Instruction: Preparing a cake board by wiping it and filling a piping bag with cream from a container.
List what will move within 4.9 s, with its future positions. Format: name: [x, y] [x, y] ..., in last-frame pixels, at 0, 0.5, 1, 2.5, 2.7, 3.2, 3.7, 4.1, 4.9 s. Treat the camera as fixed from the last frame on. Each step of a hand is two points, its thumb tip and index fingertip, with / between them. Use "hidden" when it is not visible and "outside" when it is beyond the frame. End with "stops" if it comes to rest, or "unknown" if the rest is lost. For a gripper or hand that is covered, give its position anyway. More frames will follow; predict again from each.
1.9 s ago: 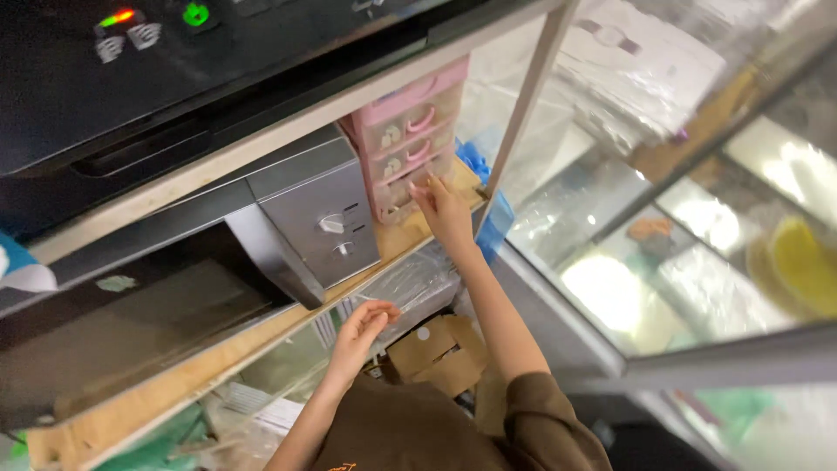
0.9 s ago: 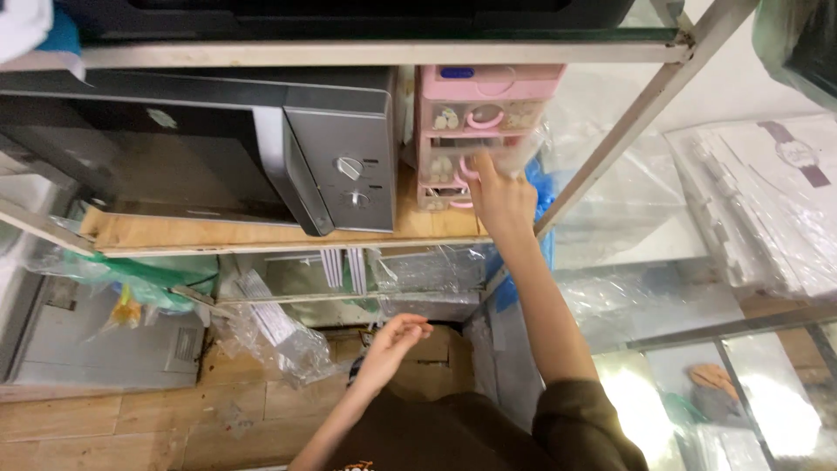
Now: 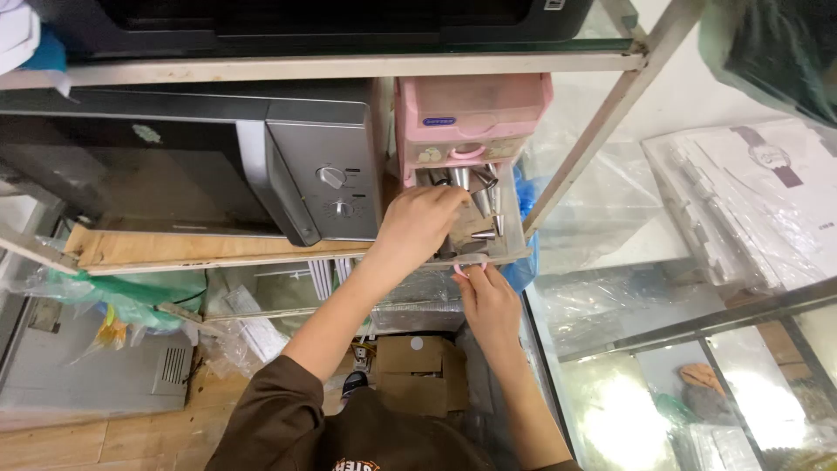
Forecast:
middle clear drawer with pink handle: [473, 225] [457, 216] [339, 161] hidden hidden hidden hidden hidden hidden
metal piping nozzle: hidden [498, 208] [277, 275] outside outside outside outside outside outside
left hand: [458, 213]/[461, 199] [490, 222]/[480, 212] [239, 302]/[257, 288] outside outside outside outside unknown
right hand: [456, 275]/[469, 276] [449, 265]/[458, 263] [372, 191]/[380, 150] outside outside outside outside outside unknown

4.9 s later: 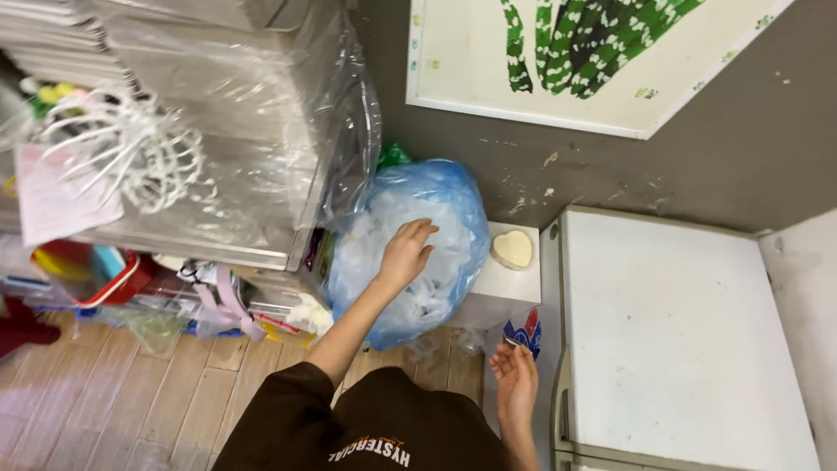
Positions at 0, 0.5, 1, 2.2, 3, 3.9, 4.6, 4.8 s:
metal piping nozzle: [510, 343] [502, 282] [472, 214] [627, 314] outside outside outside outside
clear plastic piping bag: hidden [454, 222] [448, 219] [547, 305] [741, 375] outside outside outside
left hand: [431, 246]/[432, 231] [469, 247]/[453, 247] [450, 250]/[444, 221] [498, 297]/[501, 262] [617, 317]/[604, 338] outside outside outside
right hand: [521, 349]/[515, 346] [495, 293]/[499, 284] [449, 232]/[468, 217] [640, 338]/[621, 338] outside outside outside outside

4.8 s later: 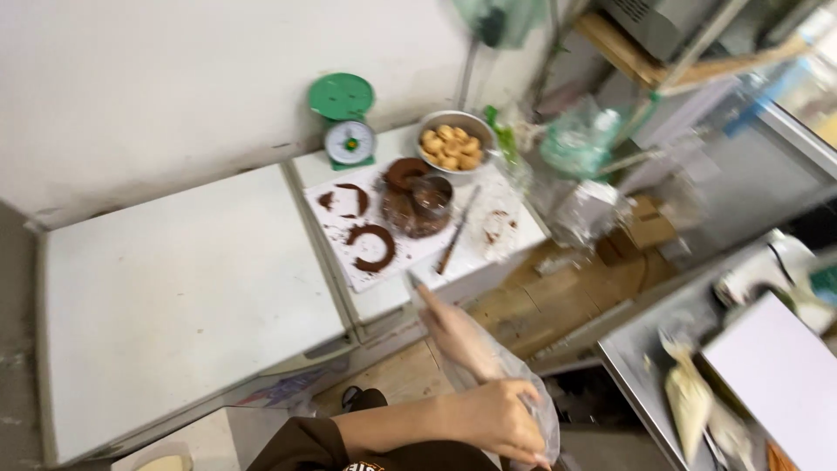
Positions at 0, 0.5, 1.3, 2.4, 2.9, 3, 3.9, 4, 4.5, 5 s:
metal piping nozzle: [415, 281] [692, 369] [774, 203] outside stops
clear plastic piping bag: [504, 379] outside [766, 324] outside outside stops
cream-filled piping bag: [688, 399] [688, 399] [688, 399] [719, 358] [771, 394] [793, 411] [834, 418] [821, 419] stops
left hand: [533, 462]/[534, 451] [650, 356]/[642, 379] [647, 208]/[651, 223] [753, 346]/[789, 353] outside outside outside outside outside outside
right hand: [428, 316]/[424, 285] [580, 382]/[585, 356] [687, 390]/[744, 393] outside [752, 419]/[804, 406] [776, 412]/[821, 400] [816, 433]/outside [817, 435]/outside outside outside

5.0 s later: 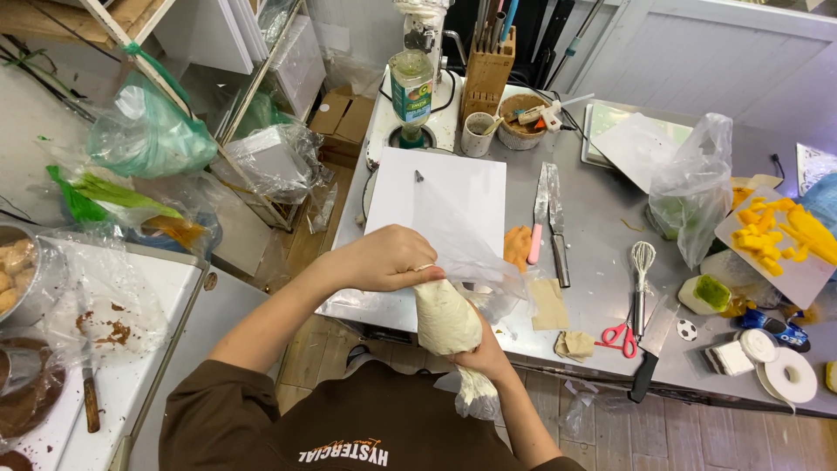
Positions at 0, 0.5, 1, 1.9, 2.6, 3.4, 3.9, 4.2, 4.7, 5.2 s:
clear plastic piping bag: [468, 249] [468, 249] [468, 249] [468, 249] [468, 249] [468, 249] [468, 249] [426, 215] [418, 180] [440, 181]
cream-filled piping bag: [449, 322] [386, 281] [354, 300] [418, 315] [488, 343] [460, 304] [521, 308] [498, 301] [467, 279] [474, 274]
dark metal scissors: [453, 301] [453, 301] [449, 303] [496, 351] [569, 405] [518, 308] [471, 284] stops
left hand: [439, 278]/[408, 276] [376, 309]/[404, 243] [356, 297]/[367, 266] [425, 328]/[435, 301] [494, 358]/[506, 343] [463, 323]/[474, 284] [479, 306]/[485, 281] [437, 268]/[426, 246] [409, 214]/[399, 209] [439, 214]/[457, 198]
right hand: [452, 358]/[452, 299] [388, 326]/[405, 273] [470, 323]/[465, 299] [482, 366]/[477, 345] [530, 415]/[534, 405] [498, 328]/[512, 313] [498, 337]/[511, 313] [496, 329]/[515, 298] [463, 299]/[480, 286] [466, 292]/[476, 282]

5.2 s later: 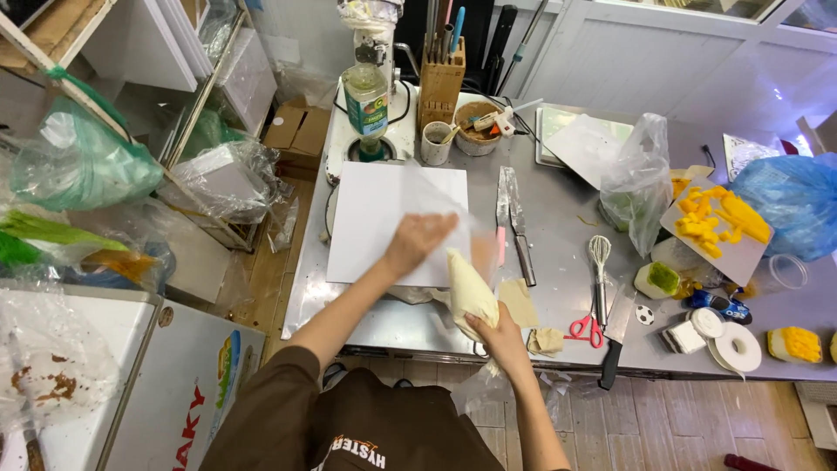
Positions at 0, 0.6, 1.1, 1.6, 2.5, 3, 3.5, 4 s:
metal piping nozzle: hidden [438, 184] [413, 209] [414, 209] [360, 272] [320, 363] [275, 464] [262, 385]
clear plastic piping bag: [438, 209] [466, 300] [465, 329] [467, 328] [477, 273] [492, 290] [362, 344] [373, 364]
cream-filled piping bag: [472, 296] [459, 263] [441, 275] [442, 278] [424, 276] [444, 337] [312, 405] [328, 368]
left hand: [434, 236]/[453, 219] [436, 311]/[424, 294] [456, 282]/[444, 252] [455, 284]/[446, 261] [386, 263]/[421, 252] [458, 316]/[452, 292] outside/[220, 454] outside
right hand: [467, 318]/[476, 305] [459, 296]/[470, 259] [455, 308]/[459, 276] [453, 310]/[459, 287] [521, 314]/[529, 302] [450, 338]/[451, 291] [336, 338]/[342, 366] [383, 340]/[347, 345]

